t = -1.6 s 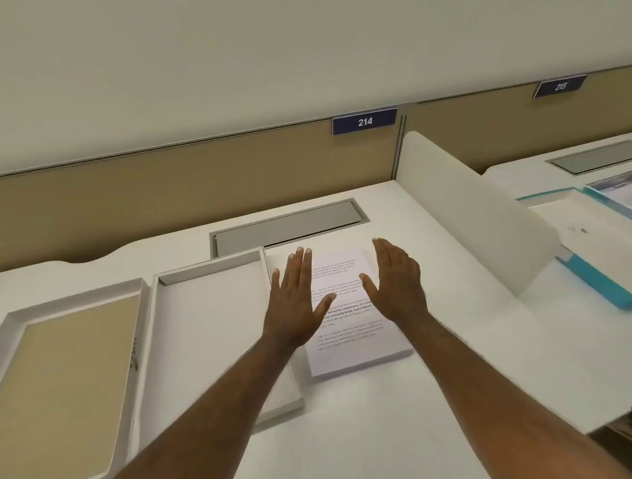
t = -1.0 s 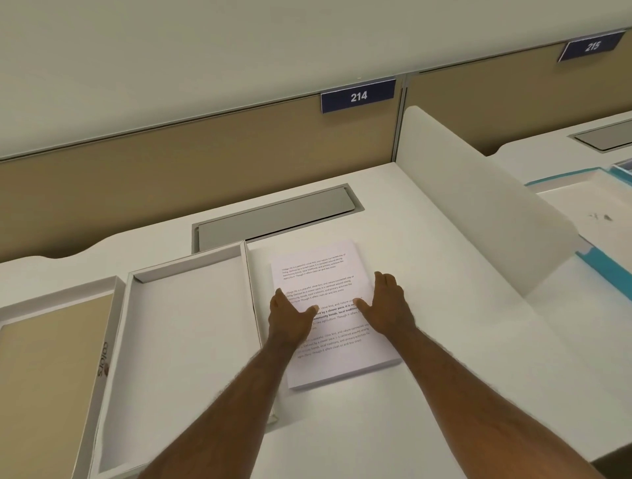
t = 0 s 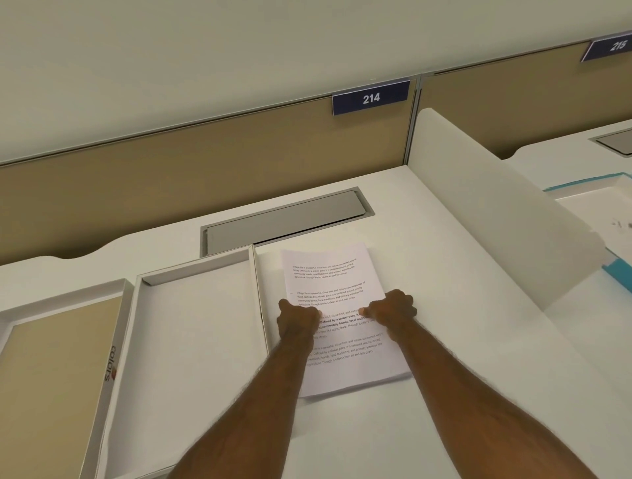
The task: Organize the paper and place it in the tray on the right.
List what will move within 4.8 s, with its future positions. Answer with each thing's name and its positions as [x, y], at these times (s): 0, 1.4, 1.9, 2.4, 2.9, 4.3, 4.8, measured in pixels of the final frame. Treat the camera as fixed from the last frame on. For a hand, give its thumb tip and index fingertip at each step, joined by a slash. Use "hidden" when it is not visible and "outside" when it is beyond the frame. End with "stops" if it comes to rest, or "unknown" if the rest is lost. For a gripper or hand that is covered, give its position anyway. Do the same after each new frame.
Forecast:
stack of printed white paper: [341, 316] [333, 283] [336, 287] [327, 278] [221, 312] [198, 345] [196, 347]
left hand: [317, 314]/[295, 308] [300, 267]/[287, 256] [300, 281]/[283, 265] [279, 264]/[266, 258] [172, 304]/[164, 300] [169, 353]/[153, 340] [185, 348]/[148, 337]
right hand: [358, 311]/[383, 304] [364, 266]/[385, 254] [369, 279]/[393, 260] [367, 255]/[374, 244] [254, 283]/[267, 277] [217, 324]/[243, 310] [212, 339]/[240, 312]

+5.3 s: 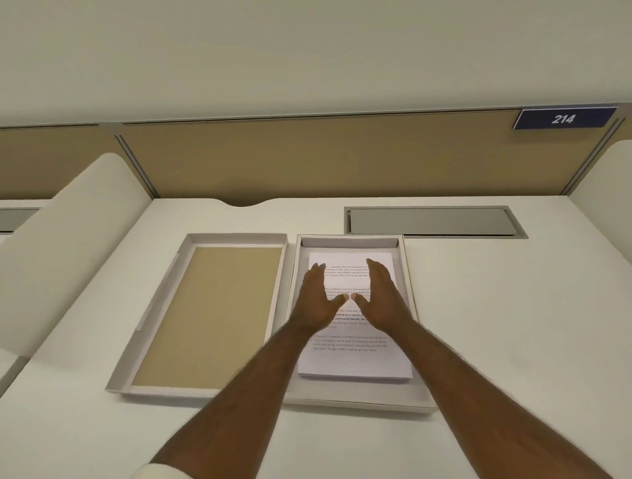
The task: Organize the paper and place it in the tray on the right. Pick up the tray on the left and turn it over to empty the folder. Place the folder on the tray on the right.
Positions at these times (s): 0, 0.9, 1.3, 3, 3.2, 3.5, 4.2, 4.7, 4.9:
green and white box lid with tan interior: [214, 308] [214, 308] [219, 310] [298, 170] [311, 161] [306, 175] [348, 214] [353, 264] [354, 279]
left hand: [347, 293]/[333, 268] [206, 318]/[187, 289] [152, 336]/[138, 317] unknown
right hand: [351, 293]/[365, 259] [252, 308]/[269, 273] [260, 321]/[268, 290] [232, 198]/[266, 160] [289, 180]/[317, 153] [359, 186]/[385, 159] [420, 187]/[425, 176] [398, 229]/[410, 229] [397, 245]/[409, 243]

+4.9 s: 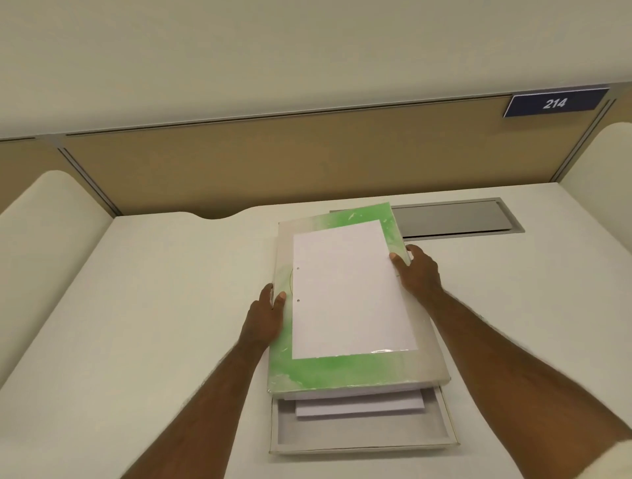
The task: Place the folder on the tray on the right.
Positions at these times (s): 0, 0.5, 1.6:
green and white box lid with tan interior: [348, 292] [353, 318] [353, 336]
left hand: [281, 294]/[269, 287] [283, 318]/[275, 296] [297, 340]/[281, 313]
right hand: [393, 254]/[405, 250] [401, 282]/[410, 265] [392, 317]/[401, 294]

